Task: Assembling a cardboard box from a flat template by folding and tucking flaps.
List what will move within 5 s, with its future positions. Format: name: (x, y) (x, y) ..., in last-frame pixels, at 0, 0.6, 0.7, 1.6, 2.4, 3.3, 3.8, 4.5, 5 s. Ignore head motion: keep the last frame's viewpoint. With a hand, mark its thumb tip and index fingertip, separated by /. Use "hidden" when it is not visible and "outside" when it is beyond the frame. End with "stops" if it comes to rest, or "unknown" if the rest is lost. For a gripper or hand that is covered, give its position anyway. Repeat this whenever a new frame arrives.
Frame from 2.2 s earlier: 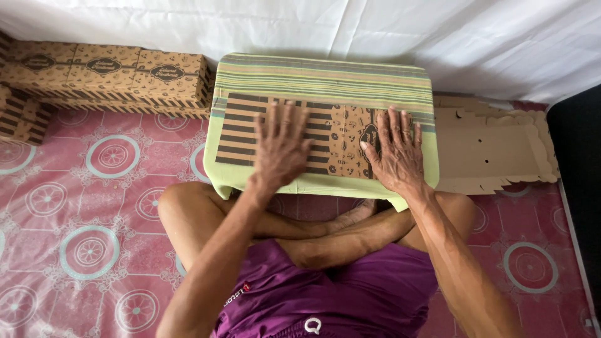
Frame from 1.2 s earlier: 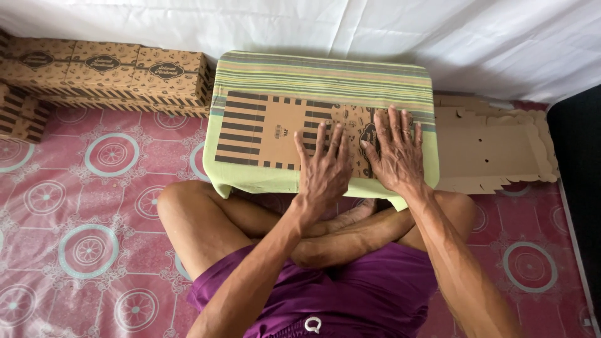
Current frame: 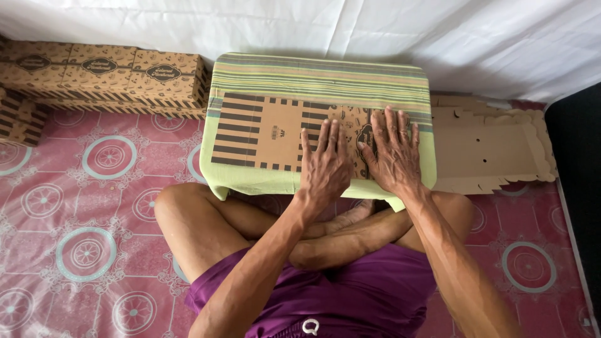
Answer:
left hand: (350, 154)/(343, 128) (347, 133)/(339, 107) (337, 132)/(329, 106) (253, 122)/(241, 97) stops
right hand: (361, 144)/(374, 113) (362, 145)/(374, 115) (361, 145)/(374, 115) (357, 145)/(370, 114) (284, 145)/(290, 112) (372, 146)/(386, 113) (369, 146)/(377, 117) (294, 158)/(299, 134) (377, 172)/(383, 147)

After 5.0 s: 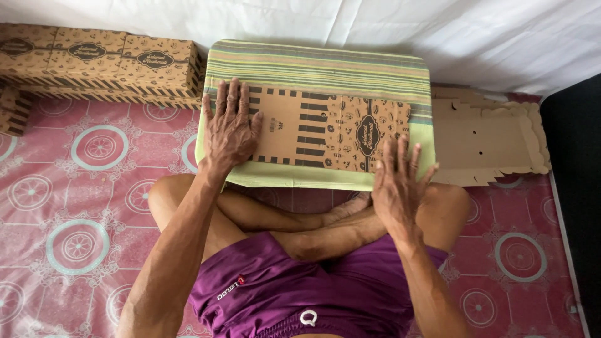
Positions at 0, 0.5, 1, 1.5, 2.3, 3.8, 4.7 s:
left hand: (259, 113)/(244, 86) (262, 115)/(245, 89) (265, 111)/(249, 85) (337, 123)/(324, 95) (330, 189)/(317, 153) (261, 114)/(243, 86) (270, 177)/(259, 145)
right hand: (380, 163)/(387, 138) (390, 158)/(394, 132) (352, 125)/(359, 95) (346, 128)/(347, 98) (341, 130)/(347, 99) (333, 140)/(339, 102) (330, 137)/(340, 98)

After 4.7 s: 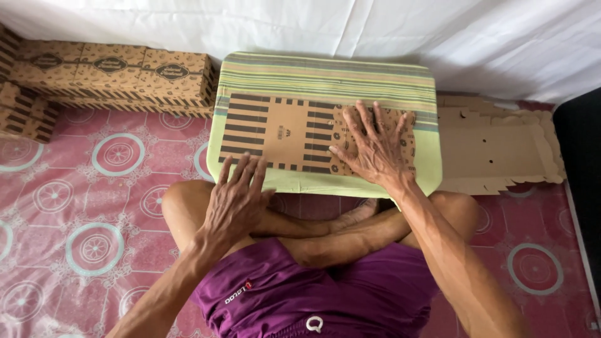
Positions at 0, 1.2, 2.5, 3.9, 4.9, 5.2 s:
left hand: (274, 186)/(263, 154) (319, 135)/(315, 110) stops
right hand: (333, 146)/(343, 109) (336, 176)/(338, 145) (377, 140)/(397, 114) (388, 134)/(395, 116) (338, 130)/(345, 104) (346, 109)/(360, 90)

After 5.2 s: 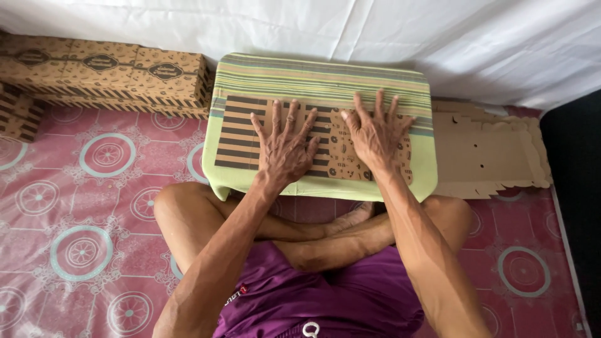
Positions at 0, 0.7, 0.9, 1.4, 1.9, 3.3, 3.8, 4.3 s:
left hand: (316, 137)/(312, 111) (314, 137)/(312, 112) (315, 137)/(312, 111) (315, 138)/(313, 111) (320, 139)/(315, 114) (403, 168)/(409, 139) (402, 166)/(407, 143) (401, 168)/(408, 136)
right hand: (344, 111)/(357, 92) (335, 124)/(369, 93) (335, 139)/(366, 106) (336, 165)/(372, 130) (344, 205)/(359, 176) unknown

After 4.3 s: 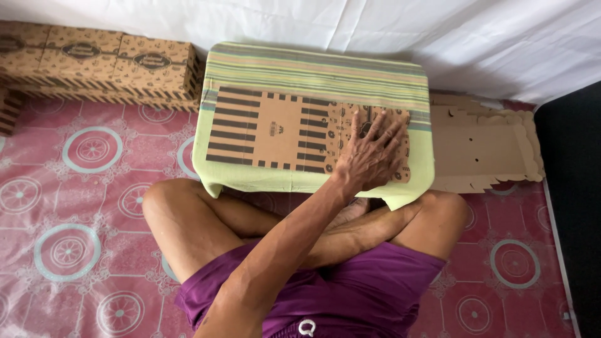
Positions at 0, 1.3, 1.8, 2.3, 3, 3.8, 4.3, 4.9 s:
left hand: (395, 161)/(403, 130) (284, 119)/(280, 91) (269, 119)/(258, 88) (281, 113)/(261, 89) (326, 103)/(323, 106) (221, 85)/(215, 89) (321, 142)/(306, 161) (308, 162)/(297, 168)
right hand: (409, 337)/outside (375, 131)/(387, 106) (301, 131)/(318, 98) (332, 135)/(349, 101) (335, 135)/(346, 105) (333, 137)/(343, 104) (329, 139)/(339, 103) (326, 140)/(337, 103)

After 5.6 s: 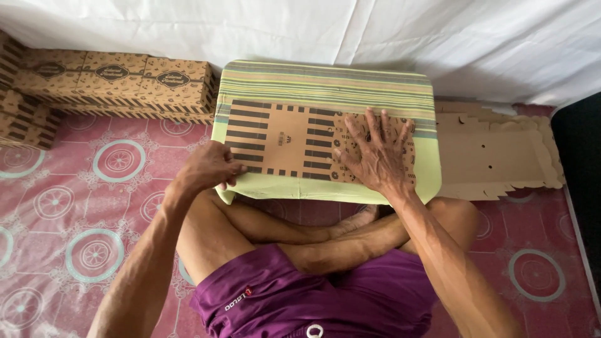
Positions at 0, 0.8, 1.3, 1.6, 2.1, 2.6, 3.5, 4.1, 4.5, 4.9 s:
left hand: (242, 171)/(236, 175) (334, 136)/(334, 113) (335, 135)/(334, 111) (336, 137)/(335, 112) (335, 136)/(335, 112) (330, 141)/(332, 112) (328, 138)/(332, 112) (266, 124)/(261, 87) (255, 116)/(252, 95) (251, 112)/(252, 107)
right hand: (339, 151)/(346, 118) (340, 152)/(347, 120) (350, 182)/(360, 149) (379, 187)/(387, 158) (425, 191)/(437, 160) (335, 144)/(334, 118) (396, 143)/(409, 120) (391, 129)/(393, 115) (388, 122)/(386, 117) (387, 119)/(386, 117)

